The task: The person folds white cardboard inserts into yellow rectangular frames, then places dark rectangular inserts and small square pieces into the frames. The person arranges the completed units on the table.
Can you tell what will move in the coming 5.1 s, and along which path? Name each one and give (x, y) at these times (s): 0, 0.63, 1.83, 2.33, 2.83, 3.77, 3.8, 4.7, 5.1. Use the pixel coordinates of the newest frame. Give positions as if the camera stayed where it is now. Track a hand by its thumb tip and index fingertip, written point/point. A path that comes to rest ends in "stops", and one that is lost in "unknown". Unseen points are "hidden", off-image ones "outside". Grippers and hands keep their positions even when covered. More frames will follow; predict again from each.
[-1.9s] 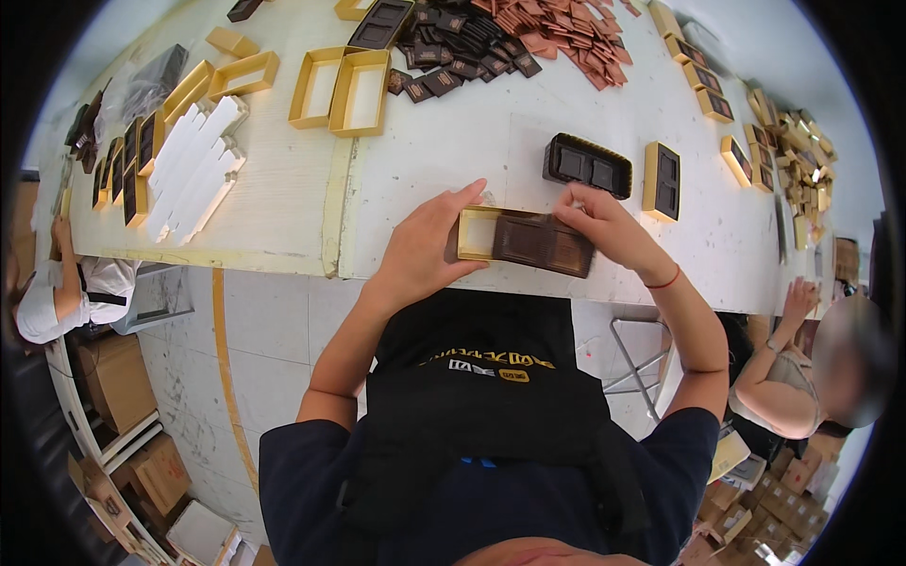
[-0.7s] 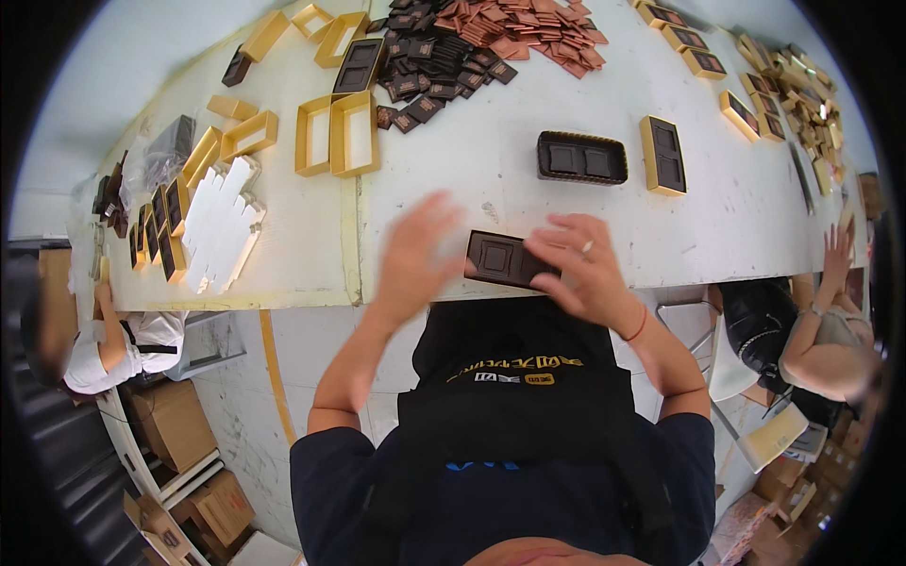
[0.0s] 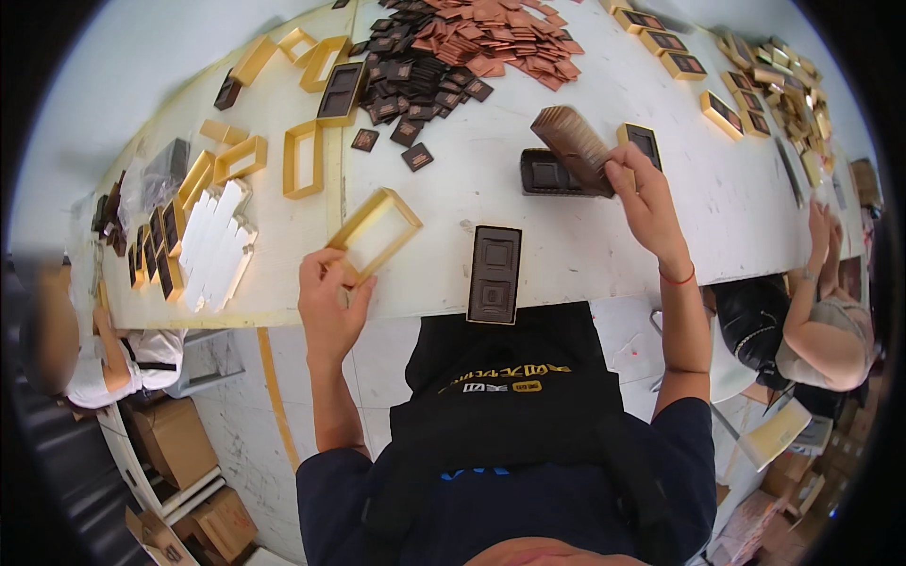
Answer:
yellow cardboard frame: (374, 236) (414, 255) (417, 260) (422, 256) (413, 264) stops
dark plastic insert tray: (573, 149) (418, 252) (416, 259) (422, 254) (412, 263) stops
yellow cardboard frame: (303, 158) (303, 158) (303, 158) (303, 158) (302, 158) (365, 205) (363, 206) (375, 210) (380, 202)
dark plastic insert tray: hidden (565, 169) (565, 169) (565, 169) (585, 137) (399, 160) (399, 162) (361, 211) (367, 204)
left hand: (371, 279)/(354, 281) (424, 281)/(386, 232) (423, 282)/(393, 239) (411, 287)/(400, 235) (318, 186)/(280, 168) (367, 240)/(339, 195) (368, 240)/(340, 194) (375, 239)/(349, 193) (353, 218)/(335, 180)
right hand: (604, 168)/(601, 167) (415, 202)/(413, 198) (469, 253)/(452, 248) (514, 228)/(498, 210) (600, 169)/(608, 165) (369, 110)/(390, 131) (377, 105)/(399, 129) (390, 185)/(403, 177) (397, 186)/(408, 163)

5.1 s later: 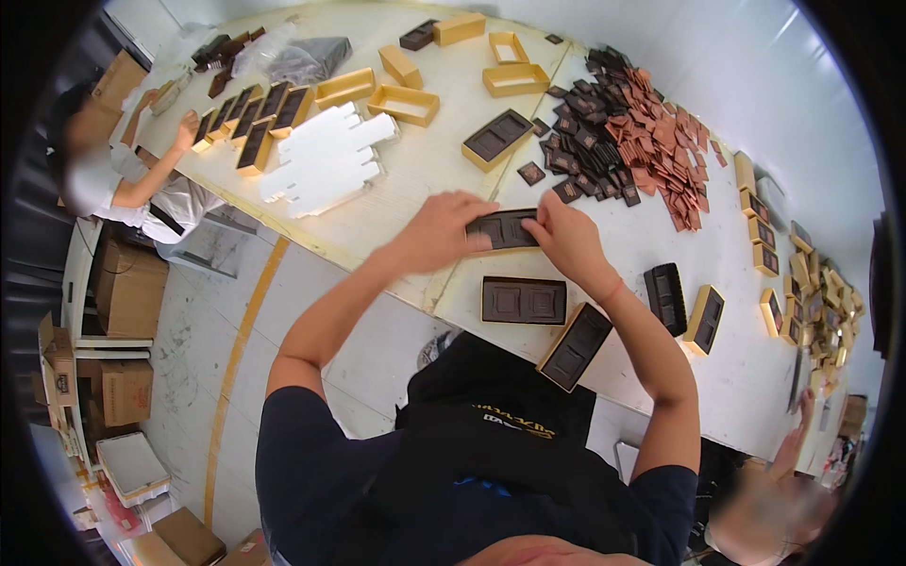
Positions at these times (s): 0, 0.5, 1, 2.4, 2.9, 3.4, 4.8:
yellow cardboard frame: (403, 105) (419, 88) (613, 270) (601, 273) (615, 286) stops
dark plastic insert tray: (665, 299) (666, 300) (678, 294) (602, 271) (618, 284) stops
yellow cardboard frame: (515, 79) (515, 79) (515, 79) (515, 79) (500, 84) (631, 234) (632, 248)
dark plastic insert tray: hidden hidden hidden (683, 302) (681, 302) (682, 311) (637, 245)
left hand: (474, 227)/(480, 187) (426, 115)/(424, 110) (591, 287)/(619, 235) (589, 298)/(611, 255) (487, 93)/(475, 86) (617, 237)/(611, 225) (622, 265)/(634, 226)
right hand: (528, 227)/(549, 215) (662, 328)/(669, 329) (702, 315)/(695, 312) (613, 311)/(624, 273) (670, 331)/(677, 325) (679, 332)/(683, 336) (642, 219)/(642, 220)

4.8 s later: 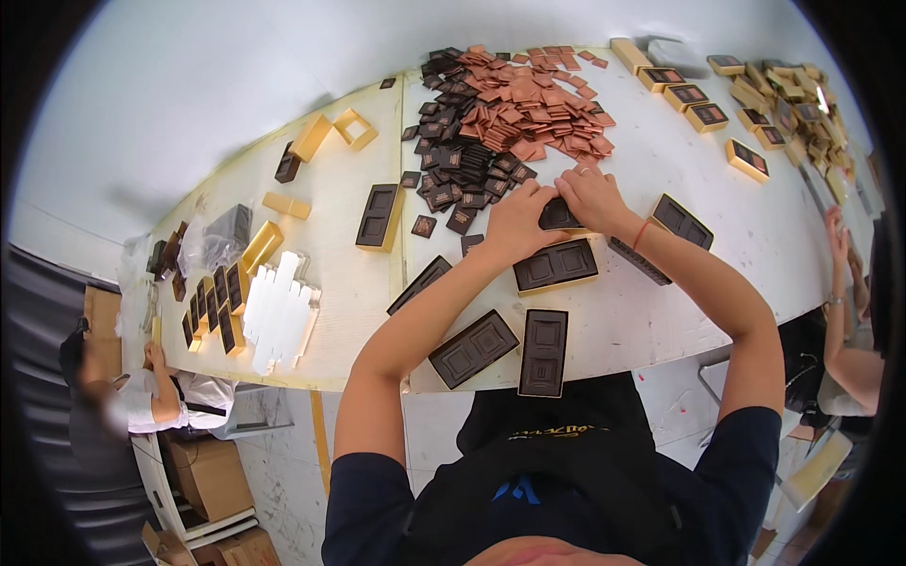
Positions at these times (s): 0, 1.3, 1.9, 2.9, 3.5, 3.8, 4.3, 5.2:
yellow cardboard frame: (354, 129) (390, 102) (637, 320) (635, 328) (631, 324) (646, 300) stops
dark plastic insert tray: (638, 259) (660, 244) (670, 208) (636, 326) (632, 322) (649, 297) stops
yellow cardboard frame: (260, 246) (260, 246) (260, 246) (260, 246) (260, 246) (260, 246) (330, 194) (366, 340)
dark plastic insert tray: hidden hidden (654, 241) (654, 241) (654, 241) (645, 235) (641, 228) (402, 305)
left hand: (568, 239)/(557, 195) (392, 133)/(364, 113) (614, 344)/(623, 283) (619, 354)/(631, 290) (619, 340)/(619, 280) (352, 214)/(331, 197) (334, 224)/(320, 216) (401, 351)/(353, 319)
right hand: (562, 182)/(566, 181) (667, 280)/(672, 277) (698, 234)/(697, 236) (647, 287)/(638, 284) (634, 341)/(642, 283) (655, 267)/(657, 234) (649, 227)/(662, 228) (379, 280)/(378, 277)

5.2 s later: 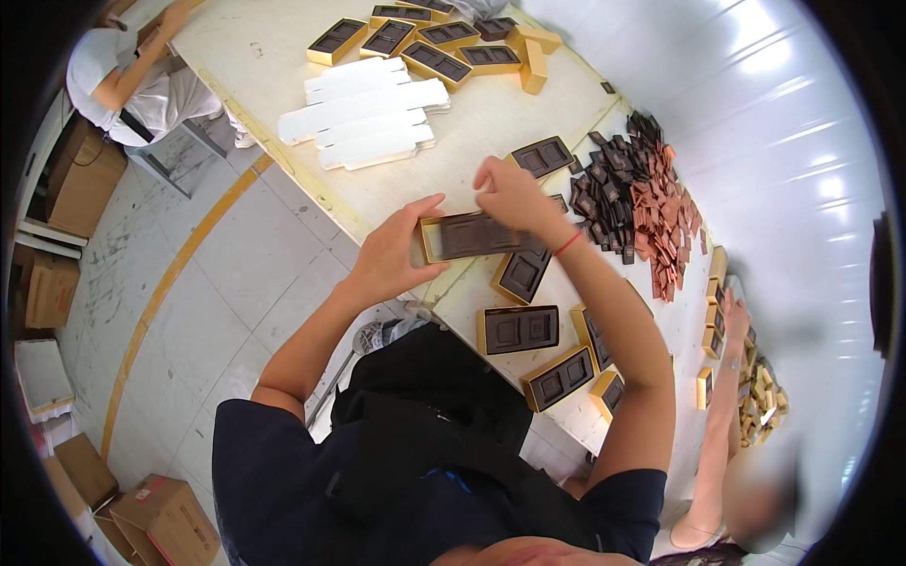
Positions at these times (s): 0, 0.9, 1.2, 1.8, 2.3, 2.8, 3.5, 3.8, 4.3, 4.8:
yellow cardboard frame: (467, 238) (441, 242) (470, 243) stops
dark plastic insert tray: (484, 233) (432, 237) (461, 235) (472, 239) stops
yellow cardboard frame: (532, 65) (532, 65) (532, 65) (532, 65) (541, 70) (519, 275) (556, 320) (558, 331) (553, 337) (562, 333)
dark plastic insert tray: hidden (638, 369) (638, 369) (638, 369) (630, 360) (631, 359) (586, 350) (574, 328) (545, 332) (544, 325)
left hand: (442, 265)/(441, 198) (435, 256)/(442, 222) (432, 244)/(445, 213) (461, 175)/(465, 141) (521, 58)/(515, 41) (469, 240)/(478, 248) (509, 338)/(523, 271) (517, 340)/(542, 288) (532, 354)/(557, 304) (530, 348)/(551, 306)
right hand: (480, 193)/(478, 189) (430, 180)/(433, 191) (482, 245)/(478, 242) (569, 314)/(575, 289) (628, 379)/(628, 377) (637, 374)/(635, 377) (621, 321)/(607, 320) (585, 298)/(575, 300) (558, 269)/(547, 283) (573, 344)/(571, 327)

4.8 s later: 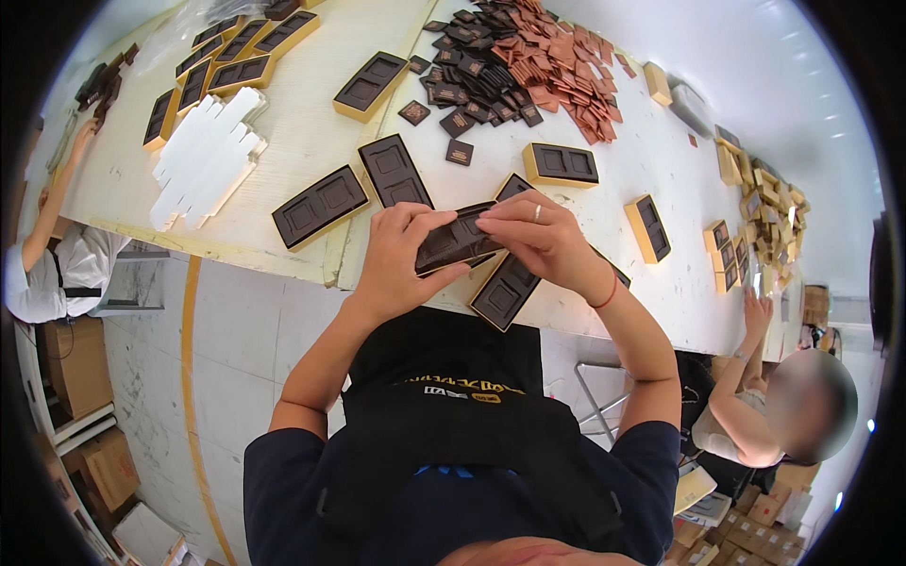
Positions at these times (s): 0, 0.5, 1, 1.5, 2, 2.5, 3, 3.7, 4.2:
yellow cardboard frame: (505, 290) (505, 290) (505, 290) (505, 290) (477, 239) (439, 230) (393, 219) stops
dark plastic insert tray: (505, 289) (505, 289) (505, 289) (505, 289) (476, 237) (440, 228) (394, 218) stops
yellow cardboard frame: (428, 260) (428, 260) (428, 260) (428, 260) (364, 146) (358, 102) stops
yellow cardboard frame: (395, 175) (395, 175) (395, 175) (395, 175) (340, 93) (310, 53) stops
dark plastic insert tray: (396, 173) (396, 173) (396, 173) (396, 173) (339, 89) (309, 50) stops
yellow cardboard frame: (521, 198) (521, 198) (521, 198) (521, 198) (521, 198) (517, 163) (513, 230) (502, 280) (515, 296)
dark plastic insert tray: (522, 195) (522, 195) (522, 195) (522, 195) (522, 195) (519, 159) (515, 229) (504, 279) (516, 295)
yellow cardboard frame: (561, 166) (561, 166) (561, 166) (561, 166) (561, 166) (561, 166) (561, 166) (561, 166) (525, 242)
dark plastic insert tray: (563, 163) (563, 163) (563, 163) (563, 163) (563, 163) (563, 163) (563, 163) (563, 163) (528, 239)
yellow cardboard frame: (607, 272) (607, 272) (607, 272) (607, 272) (607, 272) (599, 272) (611, 161) (599, 186) (541, 202)
dark plastic insert tray: (610, 269) (610, 269) (610, 269) (610, 269) (610, 269) (604, 270) (617, 160) (605, 184) (544, 200)
yellow cardboard frame: (321, 208) (321, 208) (321, 208) (321, 208) (289, 125) (285, 118) stops
dark plastic insert tray: (320, 204) (320, 204) (320, 204) (320, 204) (285, 120) (282, 113) stops
yellow cardboard frame: (459, 239) (455, 237) (454, 241) (461, 243) (350, 129) (351, 69) stops
left hand: (458, 267)/(450, 215) (457, 266)/(452, 217) (452, 265)/(451, 220) (461, 305)/(455, 225) (354, 162)/(326, 122) (495, 252)/(517, 191) (487, 274)/(511, 222) (453, 289)/(509, 274) (480, 303)/(533, 281)
right hand: (501, 240)/(481, 225) (487, 244)/(491, 233) (491, 275)/(486, 241) (491, 297)/(497, 221) (451, 297)/(477, 226) (579, 296)/(607, 253) (587, 187)/(606, 156) (579, 224)/(580, 186) (545, 224)/(537, 184)

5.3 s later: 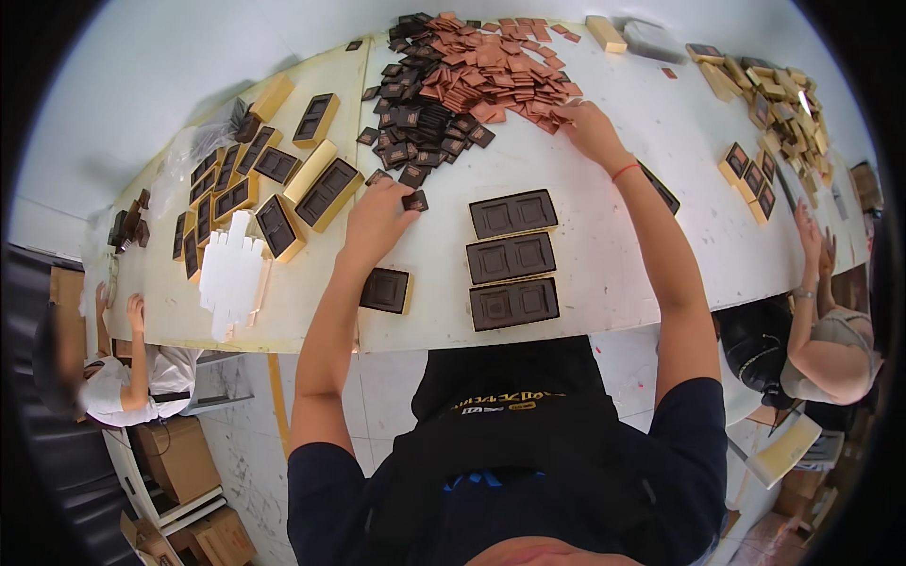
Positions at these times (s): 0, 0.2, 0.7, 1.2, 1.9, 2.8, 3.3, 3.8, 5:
yellow cardboard frame: (511, 259) (511, 259) (511, 259) (511, 259) (511, 259) (511, 259) (528, 264) (505, 248) (495, 247)
dark plastic insert tray: (511, 256) (511, 256) (511, 256) (511, 256) (511, 256) (511, 256) (528, 261) (506, 246) (494, 246)
yellow cardboard frame: (514, 215) (514, 215) (514, 215) (514, 215) (513, 216) (595, 179) stops
dark plastic insert tray: (512, 212) (512, 212) (512, 212) (512, 212) (512, 213) (598, 177) stops
yellow box with dark insert: (658, 190) (658, 190) (658, 190) (658, 190) (658, 190) (658, 190) (658, 190) (640, 154) (493, 203)
small copper square piece: (565, 116) (559, 146) (535, 206) (535, 211) hidden (602, 191) stops
small dark square piece: (415, 201) (407, 192) (480, 199) (487, 195) (497, 216) (596, 161) stops
small dark square piece: hidden hidden (412, 174) (412, 174) (420, 179) (496, 256) (513, 263) (490, 248) (479, 249)
left hand: (409, 211)/(408, 194) (401, 197)/(401, 188) (467, 201)/(478, 190) (487, 197)/(482, 191) (414, 196)/(412, 174) (465, 260)/(479, 224) (498, 286)/(508, 247) (479, 278)/(488, 243) (475, 276)/(473, 242)
right hand: (567, 121)/(555, 107) (564, 142)/(551, 135) (537, 206)/(526, 198) (538, 214)/(527, 201) (506, 216)/(490, 203) (512, 257)/(503, 246) (557, 237)/(552, 214) (638, 187)/(639, 147) (518, 254)/(500, 231)

